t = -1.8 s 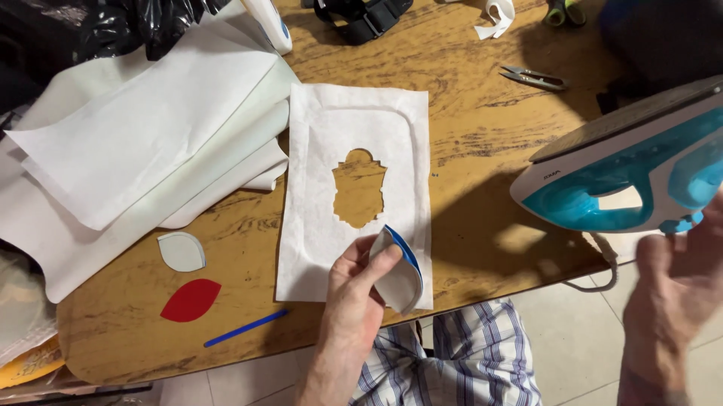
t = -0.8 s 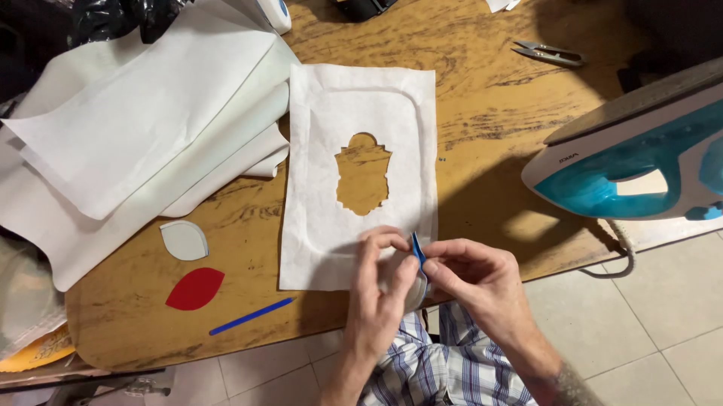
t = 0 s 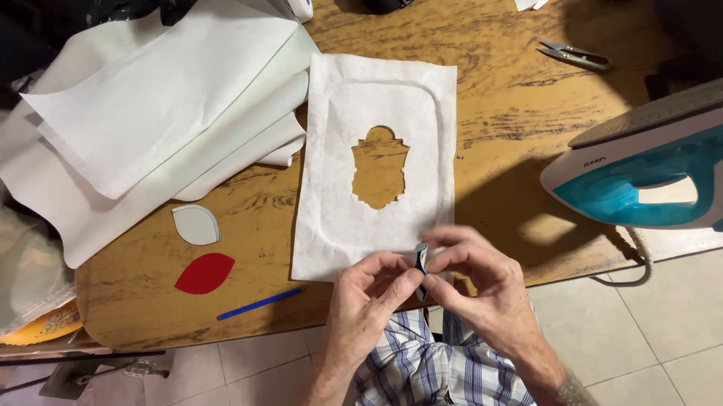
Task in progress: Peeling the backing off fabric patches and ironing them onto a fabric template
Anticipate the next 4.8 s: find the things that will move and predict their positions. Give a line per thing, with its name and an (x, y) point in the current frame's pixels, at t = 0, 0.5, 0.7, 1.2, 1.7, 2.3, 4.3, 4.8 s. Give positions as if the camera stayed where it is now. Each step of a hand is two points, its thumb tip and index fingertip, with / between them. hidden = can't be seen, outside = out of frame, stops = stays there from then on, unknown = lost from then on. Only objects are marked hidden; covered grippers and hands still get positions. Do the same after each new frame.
blue and white fabric patch piece: (420, 271) (415, 269) (420, 273) (417, 268) (422, 263) (418, 257) (384, 224) (375, 222)
teal and white clothes iron: (644, 169) (644, 169) (644, 169) (644, 169) (644, 169) (644, 169) hidden (571, 224)
left hand: (420, 276)/(418, 277) (412, 276)/(411, 281) (415, 276)/(413, 275) (420, 244)/(416, 239) (412, 243)/(413, 232) (406, 240)/(417, 233) (413, 239)/(420, 238) (404, 235)/(409, 229)
right hand: (424, 281)/(426, 277) (423, 278)/(424, 261) (426, 279)/(425, 251) (425, 251)/(429, 241) (427, 246)/(424, 229) (426, 237)/(417, 219) unknown

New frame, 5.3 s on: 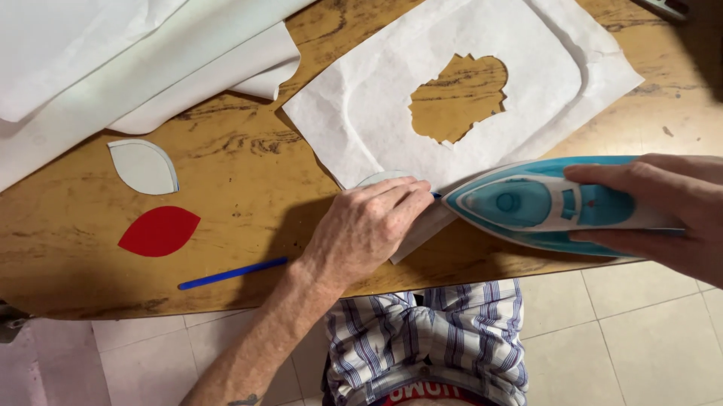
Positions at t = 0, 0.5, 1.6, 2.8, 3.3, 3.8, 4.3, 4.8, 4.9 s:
blue and white fabric patch piece: (386, 180) (384, 180) (391, 178) (390, 177) (396, 178) (427, 192) stops
teal and white clothes iron: (576, 206) (562, 201) (563, 198) (563, 195) (563, 194) (563, 197) (561, 195) (563, 201) (560, 201)
left hand: (416, 204)/(429, 190) (413, 199)/(422, 201) (406, 193)/(425, 200) (412, 192)/(425, 200) (406, 189)/(423, 199) (412, 199)/(422, 192) (414, 198)/(417, 191) stops
right hand: (594, 240)/(571, 167) (583, 232)/(555, 166) (584, 234)/(552, 167) (578, 225)/(552, 164) (576, 223)/(551, 161) (577, 231)/(553, 164) (576, 226)/(553, 164) (579, 228)/(557, 162) (572, 226)/(554, 163)

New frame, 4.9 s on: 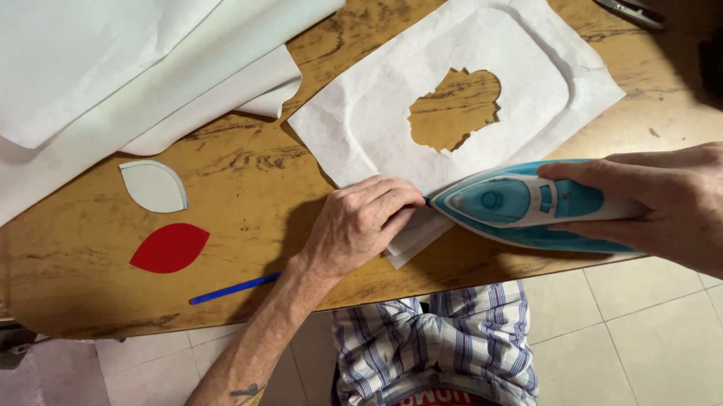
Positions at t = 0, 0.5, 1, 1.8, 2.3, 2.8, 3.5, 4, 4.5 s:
blue and white fabric patch piece: (423, 203) (400, 205) (391, 204) (388, 206) (389, 208) (402, 208) (473, 250) (546, 274) (571, 272)
teal and white clothes iron: (554, 203) (554, 210) (544, 208) (533, 206) (542, 207) (594, 210) outside outside outside
left hand: (410, 203)/(417, 202) (410, 206)/(412, 196) (410, 212)/(409, 184) (416, 210)/(408, 180) (413, 212)/(407, 181) (420, 212)/(413, 183) (473, 261)/(474, 250) (545, 281)/(548, 277) (560, 279)/(563, 241)
right hand: (567, 226)/(546, 168) (560, 231)/(542, 170) (557, 233)/(536, 168) (543, 225)/(523, 168) (553, 231)/(530, 168) (595, 224)/(582, 167) outside outside (588, 285)/(586, 266)

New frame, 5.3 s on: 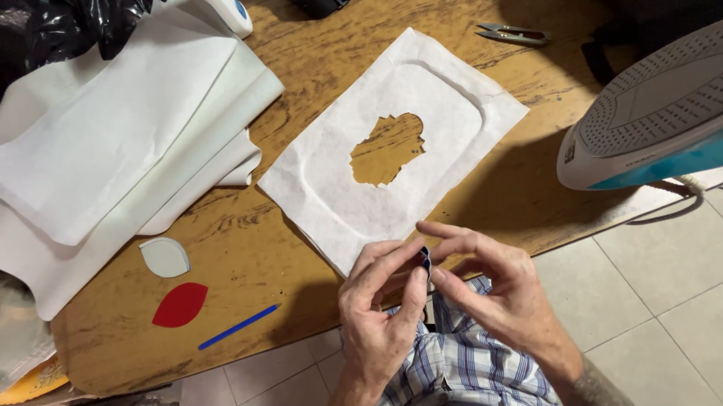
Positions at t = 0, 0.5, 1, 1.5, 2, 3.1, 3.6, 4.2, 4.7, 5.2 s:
blue and white fabric patch piece: (425, 266) (439, 292) (408, 286) (418, 289) (429, 320) (465, 342) (460, 343) (452, 356) (438, 356) (445, 349)
left hand: (419, 272)/(420, 242) (408, 287)/(414, 263) (399, 288)/(405, 264) (411, 323)/(406, 305) (402, 341)/(408, 346) (411, 364)/(422, 350) (457, 369)/(446, 366) (426, 381)/(430, 361) (401, 389)/(393, 339) (409, 368)/(394, 343)
right hand: (433, 273)/(428, 265) (421, 283)/(436, 269) (414, 280)/(412, 264) (425, 324)/(423, 316) (459, 333)/(458, 332) (483, 342)/(471, 307) (497, 344)/(481, 325) (487, 365)/(474, 346) (474, 355)/(470, 324) (466, 337)/(474, 306)

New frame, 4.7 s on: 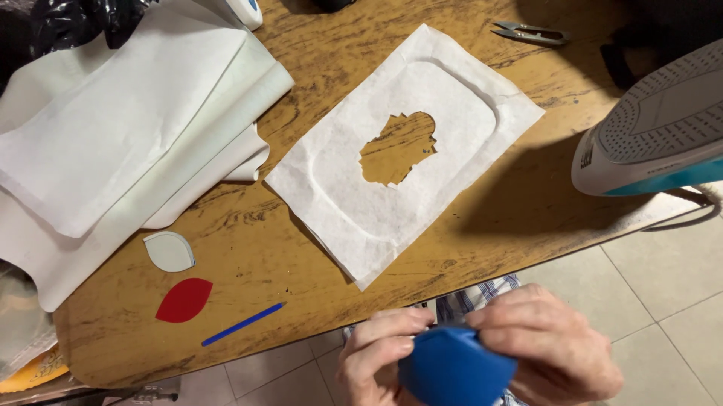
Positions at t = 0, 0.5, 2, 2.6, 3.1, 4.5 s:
blue and white fabric patch piece: (455, 365) (461, 358) (473, 374) (479, 378) (450, 337) (438, 287)
left hand: (419, 400)/(408, 345) (424, 376)/(408, 350) (445, 385)/(447, 379) (452, 395)/(447, 381) (435, 362)/(436, 305) (423, 294)/(427, 268)
right hand: (491, 365)/(486, 332) (483, 346)/(490, 314) (501, 388)/(491, 350) (500, 377)/(494, 352) (457, 331)/(455, 316) (439, 300)/(441, 297)

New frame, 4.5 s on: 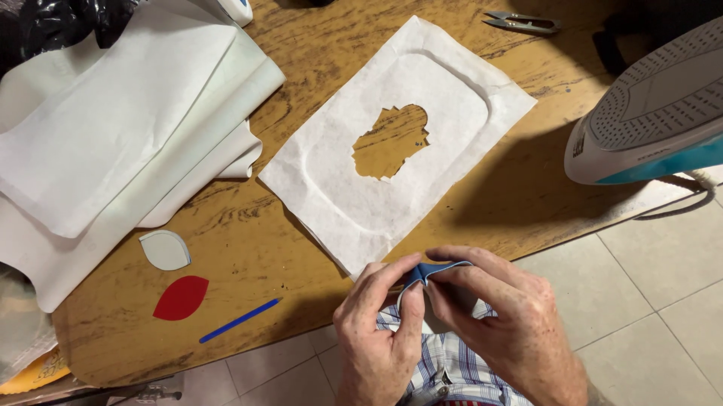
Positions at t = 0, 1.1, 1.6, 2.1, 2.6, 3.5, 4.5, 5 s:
blue and white fabric patch piece: (429, 276) (432, 286) (431, 289) (436, 330) (466, 376) (474, 390) (450, 324) (439, 299)
left hand: (414, 284)/(418, 257) (416, 291)/(424, 263) (413, 301)/(427, 263) (433, 315)/(431, 294) (462, 392)/(461, 387) (462, 396)/(459, 384) (429, 340)/(436, 300) (422, 298)/(434, 281)
right hand: (431, 289)/(433, 286) (437, 293)/(474, 273) (437, 296)/(474, 277) (452, 341)/(484, 327) (496, 398)/(494, 385) (494, 396)/(472, 374) (460, 335)/(450, 302) (449, 294)/(438, 300)

